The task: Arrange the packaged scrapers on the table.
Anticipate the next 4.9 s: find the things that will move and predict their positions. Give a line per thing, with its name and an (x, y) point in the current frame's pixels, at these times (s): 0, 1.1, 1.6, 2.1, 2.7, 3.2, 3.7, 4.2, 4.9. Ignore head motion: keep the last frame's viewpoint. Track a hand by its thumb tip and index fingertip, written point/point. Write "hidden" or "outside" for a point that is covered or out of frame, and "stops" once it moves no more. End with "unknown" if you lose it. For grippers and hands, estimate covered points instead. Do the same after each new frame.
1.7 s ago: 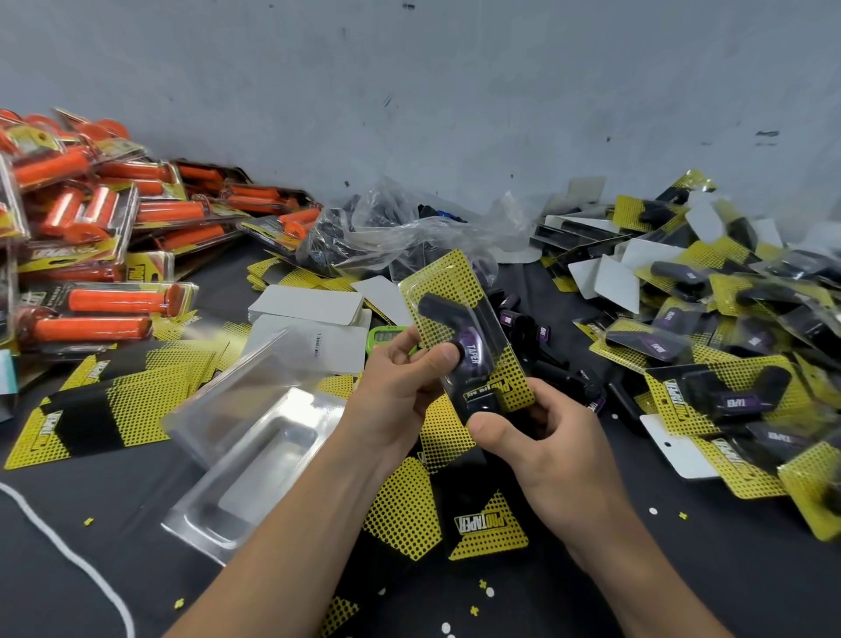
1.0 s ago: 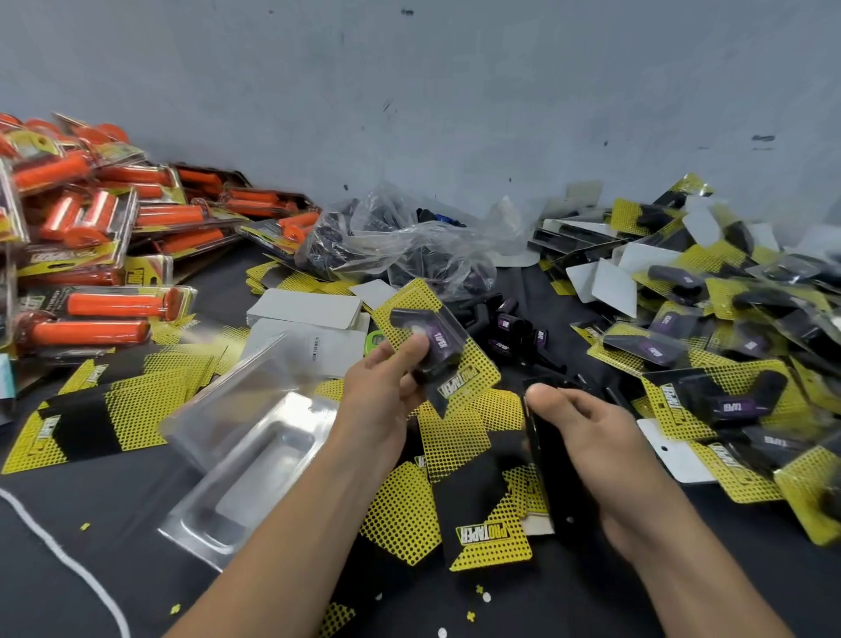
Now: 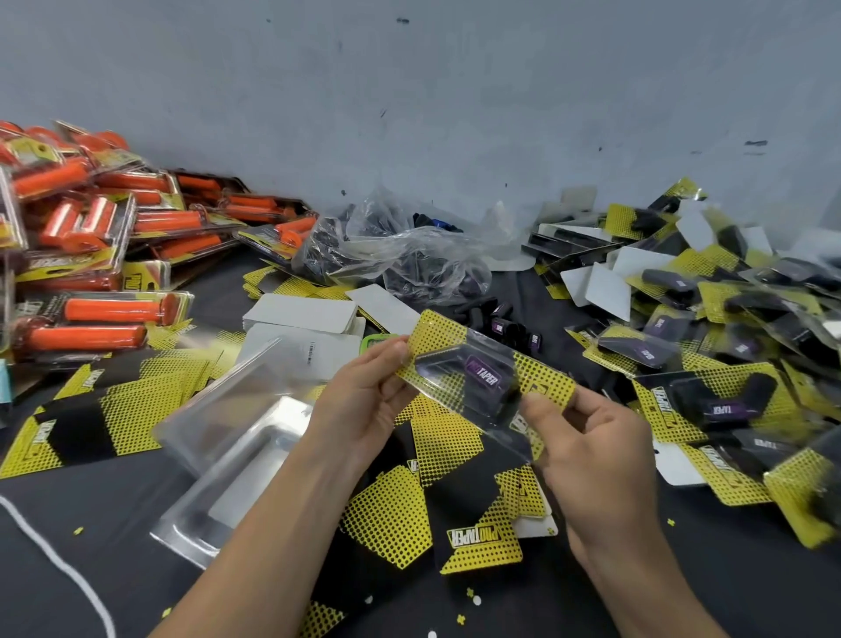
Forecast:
clear plastic blister shell: hidden hidden (265, 453) (272, 448) (339, 375) (432, 357) (447, 360) (445, 373) (465, 349)
black angled scraper with purple label: hidden hidden (458, 365) (458, 370) (469, 356) (456, 358) (447, 373) stops
stack of clear plastic blister shells: (239, 480) (239, 480) (249, 479) (261, 469) (279, 450) stops
left hand: (408, 352)/(421, 344) (424, 349)/(438, 343) (266, 409)/(287, 378) (264, 408)/(291, 386) (324, 314)/(328, 311) (414, 349)/(433, 338) (444, 381)/(456, 338) (433, 371)/(441, 324) (437, 399)/(451, 330)
right hand: (523, 390)/(522, 415) (484, 415)/(465, 382) (472, 384)/(477, 350) (470, 383)/(474, 359) (469, 361)/(475, 353) (456, 370)/(457, 349) (447, 373)/(443, 365) (451, 372)/(471, 327) (470, 362)/(488, 345)

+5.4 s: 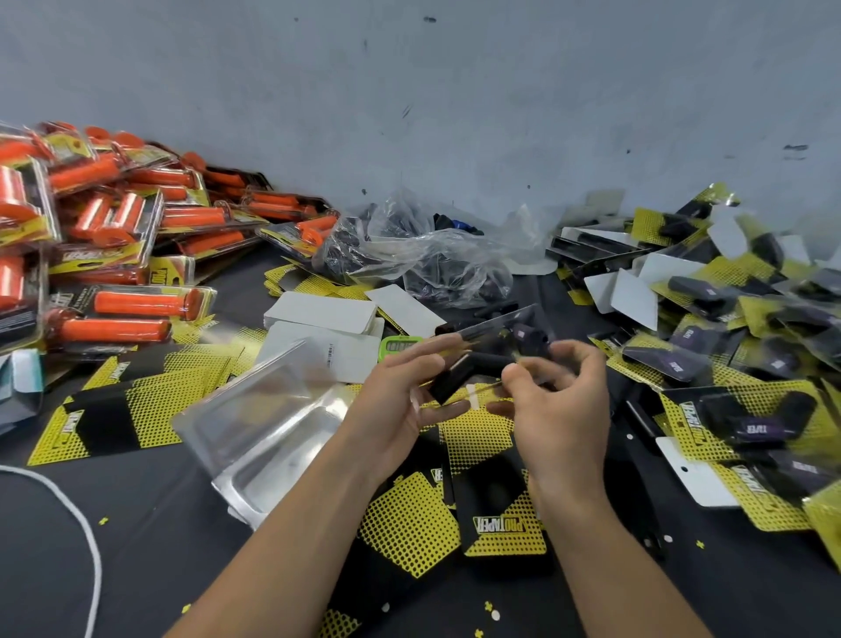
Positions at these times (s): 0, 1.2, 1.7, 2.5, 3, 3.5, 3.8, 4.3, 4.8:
clear plastic blister shell: (486, 358) (449, 390) (459, 381) (476, 367) (469, 382) (410, 350) (411, 354) (410, 352) (393, 346)
black angled scraper with purple label: (470, 368) (462, 389) (458, 398) (470, 391) (462, 375) (416, 347) (416, 351) (412, 349) (393, 338)
yellow and black backing card with white back: (493, 484) (493, 484) (493, 484) (493, 484) (493, 484) (493, 484) (474, 456) (478, 463) (505, 392)
left hand: (445, 365)/(465, 339) (458, 365)/(468, 376) (456, 374)/(467, 373) (467, 379)/(467, 342) (452, 367)/(461, 342) (412, 348)/(395, 322) (412, 348)/(397, 327) (408, 347)/(394, 329) (390, 340)/(376, 332)
right hand: (511, 363)/(548, 343) (462, 398)/(465, 359) (460, 395)/(467, 392) (469, 373)/(487, 380) (447, 411)/(463, 396) (467, 404)/(474, 402) (444, 463)/(471, 422) (475, 454)/(460, 463) (534, 344)/(528, 329)

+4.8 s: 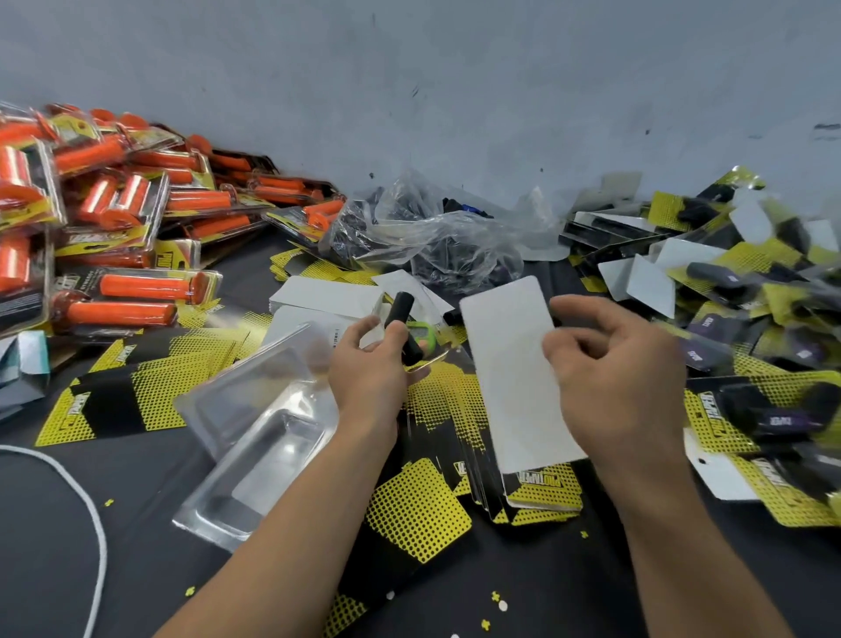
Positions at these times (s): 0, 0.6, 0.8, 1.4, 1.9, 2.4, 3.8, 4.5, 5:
clear plastic blister shell: (401, 332) (425, 320) (437, 322) (455, 323) (445, 323) (462, 327) (472, 322) (461, 331) (453, 338)
black angled scraper with purple label: (401, 324) (419, 314) (433, 319) (444, 324) (440, 333) (458, 336) (469, 319) (462, 329) (456, 337)
yellow and black backing card with white back: (522, 375) (479, 427) (482, 424) (482, 423) (482, 430) (492, 433) (477, 399) (453, 357) (444, 340)
left hand: (398, 326)/(383, 317) (420, 321)/(409, 330) (424, 331)/(420, 333) (415, 348)/(437, 333) (421, 350)/(421, 343) (433, 370)/(431, 342) (451, 355)/(447, 343) (423, 332)/(423, 366) (439, 319)/(467, 336)
right hand: (547, 329)/(542, 314) (484, 392)/(481, 391) (497, 390)/(491, 408) (511, 384)/(506, 415) (510, 382)/(503, 411) (518, 388)/(501, 398) (488, 382)/(493, 394) (463, 411)/(465, 396) (467, 397)/(464, 395)

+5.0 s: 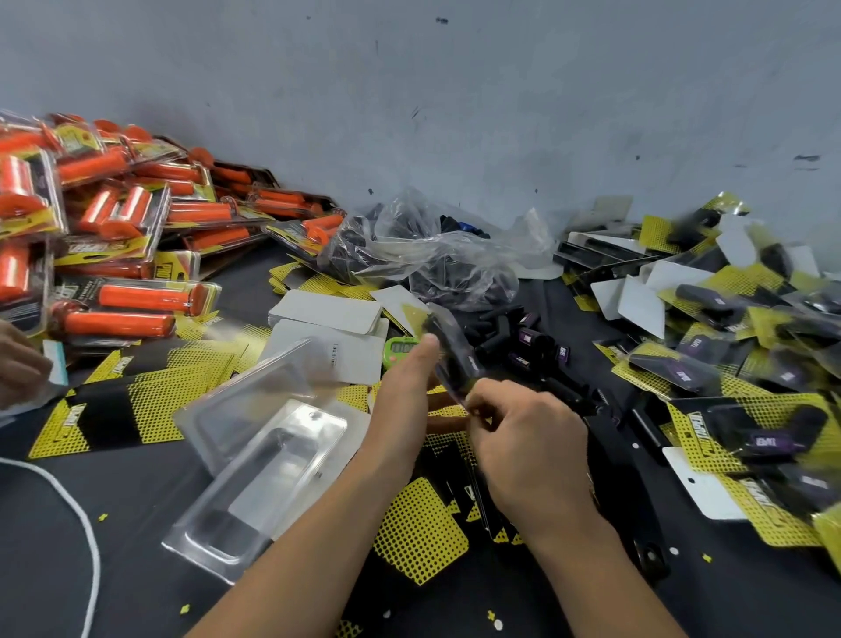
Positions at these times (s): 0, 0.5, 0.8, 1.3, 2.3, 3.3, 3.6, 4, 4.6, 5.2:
black stapler: (624, 493) (624, 493) (624, 493) (595, 507) (521, 459) (521, 452) (524, 458) (550, 483) (572, 484) (595, 486)
clear plastic blister shell: (451, 355) (448, 369) (455, 375) (443, 365) (464, 355) (485, 364) (485, 364) (463, 357) (490, 375) hidden
black angled scraper with purple label: (453, 355) (446, 359) (452, 363) (443, 358) (455, 348) (477, 362) (480, 361) (462, 353) (480, 365) hidden
yellow and black backing card with white back: (443, 358) (448, 369) (455, 375) (443, 365) (464, 355) (485, 362) (485, 361) (463, 357) (490, 375) hidden
left hand: (438, 337)/(464, 354) (440, 370)/(438, 360) (448, 376)/(441, 366) (441, 378)/(437, 352) (456, 365)/(460, 330) (475, 375)/(478, 342) (477, 377)/(482, 342) (462, 366)/(456, 343) (476, 379)/(488, 350) (437, 345)/(476, 357)
right hand: (463, 414)/(461, 412) (473, 397)/(486, 384) (487, 416)/(479, 399) (593, 398)/(593, 473) (471, 500)/(491, 401) (485, 455)/(503, 410) (489, 444)/(504, 411) (504, 433)/(514, 410) (496, 423)/(494, 429) (629, 343)/(599, 348)

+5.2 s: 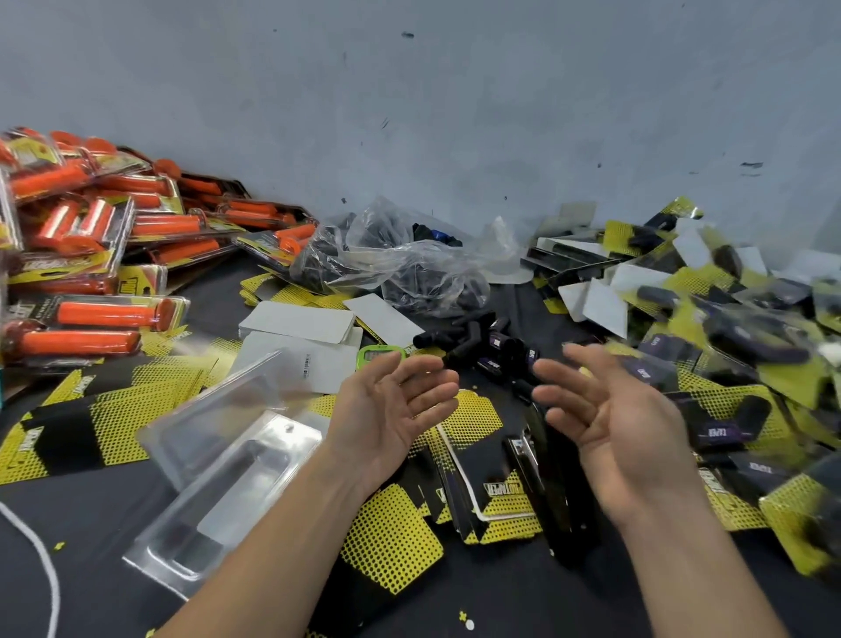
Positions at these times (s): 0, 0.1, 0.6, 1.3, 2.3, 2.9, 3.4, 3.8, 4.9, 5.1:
yellow and black backing card: (365, 570) (365, 570) (365, 570) (354, 543) (432, 480) stops
clear plastic blister shell: hidden hidden hidden (259, 472) (415, 404) (417, 378) (425, 381) (435, 405) (450, 402) (455, 393)
black angled scraper with purple label: hidden hidden hidden hidden hidden (508, 350) (491, 347) (482, 356) (448, 433) (434, 429)
stack of clear plastic blister shells: (226, 500) (226, 500) (226, 500) (246, 495) (273, 459) stops
left hand: (406, 353)/(444, 364) (408, 354)/(441, 364) (384, 357)/(406, 344) (262, 424)/(284, 399) (398, 370)/(390, 362) (391, 327)/(433, 353) (404, 331)/(442, 355) (412, 334)/(448, 360) (454, 372)/(488, 396) (430, 356)/(477, 369)
right hand: (586, 345)/(560, 350) (535, 370)/(520, 365) (405, 473)/(416, 416) (391, 507)/(408, 485) (435, 429)/(441, 397) (502, 394)/(496, 365) (513, 348)/(501, 336) (498, 365)/(499, 342) (457, 432)/(445, 432) (450, 413)/(437, 411)

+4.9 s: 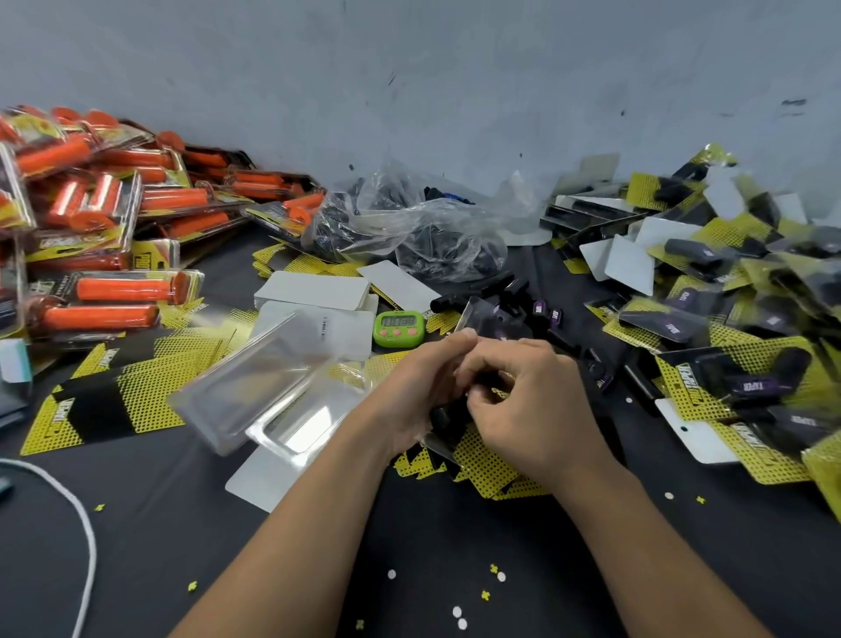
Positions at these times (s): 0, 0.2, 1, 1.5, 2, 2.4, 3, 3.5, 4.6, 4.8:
yellow and black backing card: (473, 447) (473, 447) (473, 447) (473, 447) (473, 447) (473, 447) (473, 447) (448, 387) (455, 395) (455, 395)
clear plastic blister shell: (473, 362) (478, 352) (485, 358) (482, 349) (485, 324) (484, 343) (440, 328) (390, 311) (393, 313) hidden
black angled scraper with purple label: (473, 392) (457, 389) (472, 359) (464, 348) (465, 324) (454, 337) (404, 320) (385, 301) (389, 303) hidden
yellow and black backing card with white back: hidden hidden hidden hidden hidden hidden hidden (491, 373) (487, 327) (444, 326)
left hand: (476, 331)/(513, 355) (451, 315)/(499, 329) (457, 376)/(480, 334) (446, 349)/(461, 313) (442, 323)/(440, 295) (445, 332)/(433, 304) (417, 322)/(409, 309) (383, 307)/(389, 299) (390, 310)/(383, 302) (375, 348)/(378, 322)
right hand: (481, 391)/(470, 391) (474, 372)/(460, 371) (487, 353)/(533, 264) (481, 351)/(491, 328) (489, 352)/(490, 326) (475, 354)/(471, 344) (496, 350)/(502, 318) (459, 396)/(465, 404) (499, 361)/(503, 346) (511, 340)/(507, 335)

